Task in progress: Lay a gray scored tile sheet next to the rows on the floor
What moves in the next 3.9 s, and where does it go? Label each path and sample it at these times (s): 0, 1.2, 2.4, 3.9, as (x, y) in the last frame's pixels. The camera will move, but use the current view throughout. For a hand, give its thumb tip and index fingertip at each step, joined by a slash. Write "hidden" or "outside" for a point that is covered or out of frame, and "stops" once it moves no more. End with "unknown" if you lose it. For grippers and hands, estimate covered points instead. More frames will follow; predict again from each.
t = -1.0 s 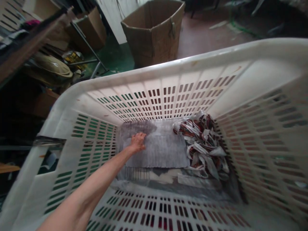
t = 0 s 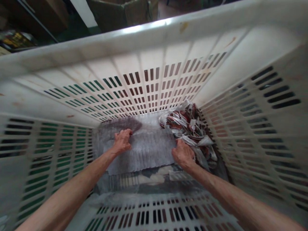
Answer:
right hand: (178, 148)/(177, 142) (172, 141)/(168, 140) (165, 160)/(166, 156) (142, 161)/(148, 159)

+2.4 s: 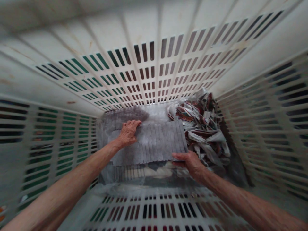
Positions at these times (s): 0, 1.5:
right hand: (175, 154)/(174, 150) (149, 154)/(154, 152)

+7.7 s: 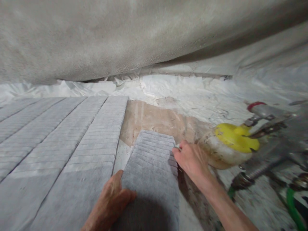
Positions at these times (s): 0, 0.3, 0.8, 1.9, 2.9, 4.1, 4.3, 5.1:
left hand: (131, 191)/(131, 184) (131, 190)/(131, 183) (131, 191)/(131, 183) (133, 189)/(131, 181) (133, 195)/(130, 177) (137, 185)/(137, 166) (141, 187)/(142, 168) (139, 152)/(136, 143)
right hand: (175, 150)/(179, 150) (172, 142)/(171, 135) unknown

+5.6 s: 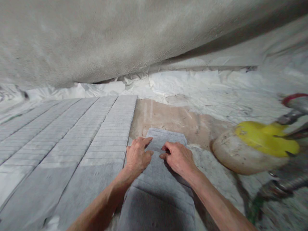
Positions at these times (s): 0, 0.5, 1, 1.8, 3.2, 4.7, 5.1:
gray scored tile sheet: (161, 180) (162, 182) (161, 183) (161, 182) (160, 185) stops
left hand: (150, 151)/(151, 138) (150, 152)/(153, 142) (148, 150)/(144, 149) (143, 150)/(141, 154) (136, 145)/(137, 148) (137, 166)/(135, 169) (135, 166)/(132, 171)
right hand: (163, 155)/(163, 150) (163, 156)/(163, 152) (163, 155)/(164, 151) (168, 152)/(168, 153) (156, 188)/(153, 167) (180, 183)/(187, 191) (181, 186)/(190, 198)

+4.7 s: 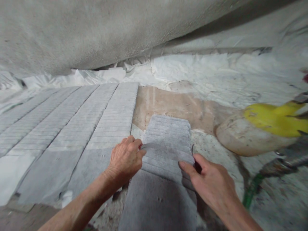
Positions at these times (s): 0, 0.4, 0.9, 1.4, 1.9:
gray scored tile sheet: (165, 168) (164, 168) (164, 167) (163, 172) (163, 175)
left hand: (142, 149)/(140, 152) (140, 149)/(137, 154) (136, 146)/(136, 147) (147, 219)/(155, 199) (144, 218)/(153, 198)
right hand: (183, 164)/(190, 171) (184, 167)/(193, 176) (183, 165)/(191, 173) (189, 164)/(189, 158) (187, 191)/(185, 197)

